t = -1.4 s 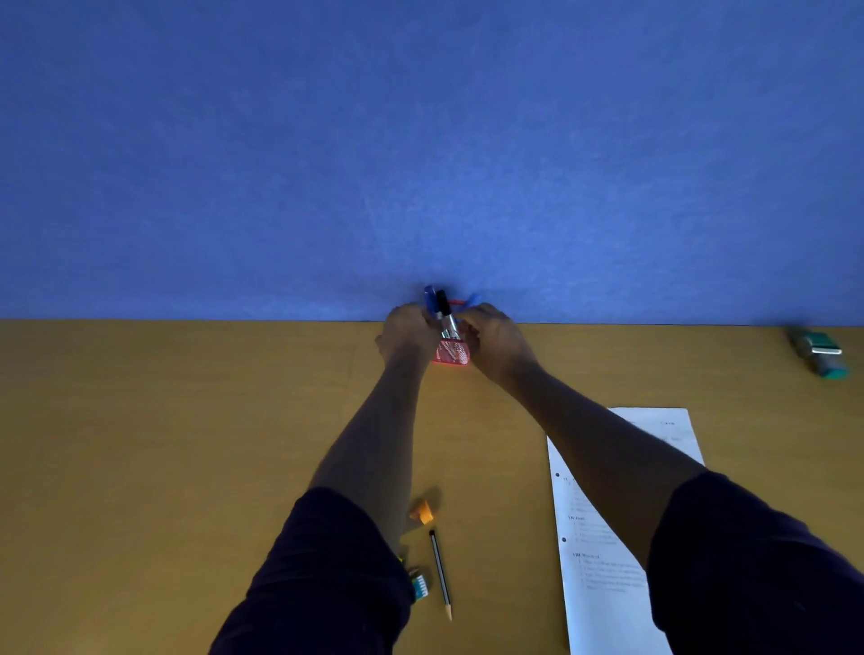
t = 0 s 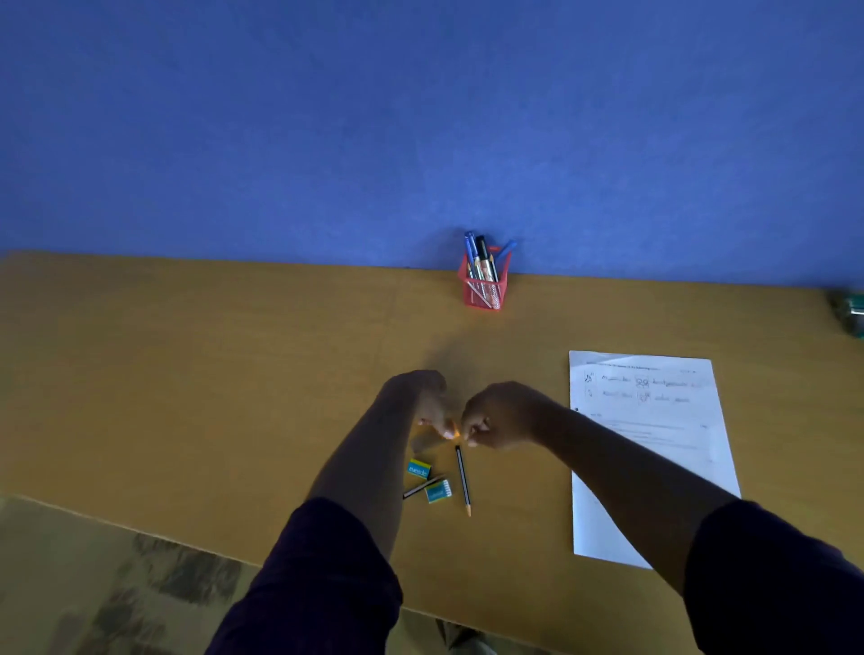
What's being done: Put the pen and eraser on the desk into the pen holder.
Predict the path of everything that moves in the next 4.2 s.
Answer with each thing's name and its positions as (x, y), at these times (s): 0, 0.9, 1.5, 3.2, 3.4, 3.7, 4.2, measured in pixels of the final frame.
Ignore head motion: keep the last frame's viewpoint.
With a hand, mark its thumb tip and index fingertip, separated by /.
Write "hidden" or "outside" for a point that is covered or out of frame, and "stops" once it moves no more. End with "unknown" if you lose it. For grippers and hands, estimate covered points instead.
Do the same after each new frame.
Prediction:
orange sharpener: (454, 432) (448, 351) (452, 251) (473, 273) stops
long black pencil: (463, 479) (488, 410) (512, 257) hidden hidden hidden hidden
teal and yellow eraser: (419, 469) (419, 469) (419, 469) (418, 471) (416, 470) (415, 469) (450, 388)
teal and white eraser: (437, 492) (437, 492) (437, 492) (437, 492) (437, 492) (449, 467) (470, 426)
left hand: (451, 440)/(434, 421) (458, 362)/(453, 349) (459, 254)/(455, 251) (423, 478)/(410, 462) (426, 475)/(412, 462) (425, 473)/(413, 462) (446, 379)/(445, 375)
right hand: (474, 438)/(465, 436) (504, 419)/(486, 406) (521, 255)/(524, 250) (462, 506)/(441, 477) (458, 496)/(448, 482) (452, 522)/(423, 502) (481, 428)/(450, 409)

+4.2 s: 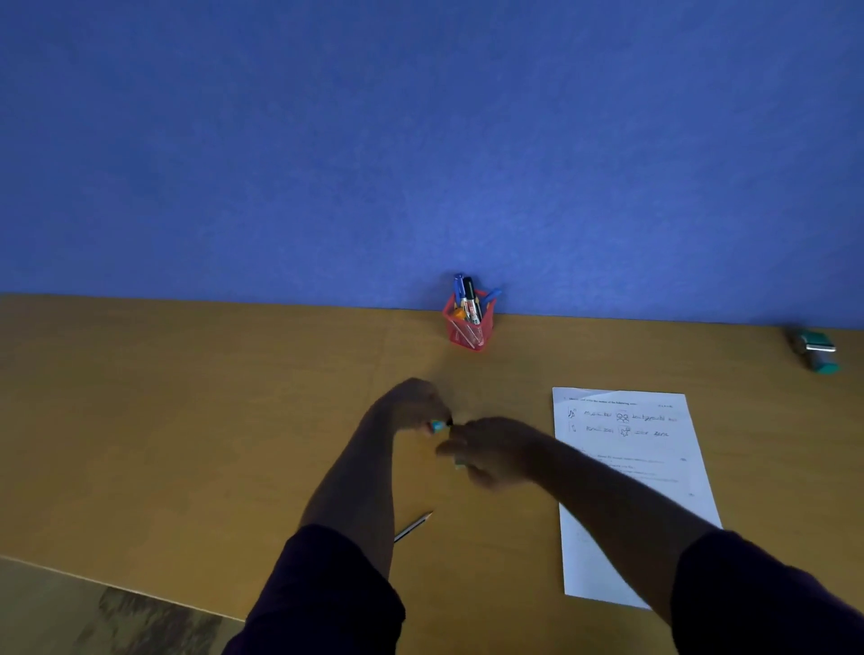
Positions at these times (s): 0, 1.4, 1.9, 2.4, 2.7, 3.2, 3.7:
teal and yellow eraser: (439, 425) (473, 312) (469, 312) stops
short striped pencil: (412, 527) (412, 527) (429, 474) (444, 428) (481, 316) hidden hidden
left hand: (435, 416)/(434, 412) (464, 314)/(461, 316) (459, 327)/(461, 326) (449, 333)/(459, 324) (452, 331)/(460, 323) (446, 333)/(460, 321) (445, 334)/(452, 329)
right hand: (469, 464)/(440, 446) (444, 435)/(440, 417) unknown

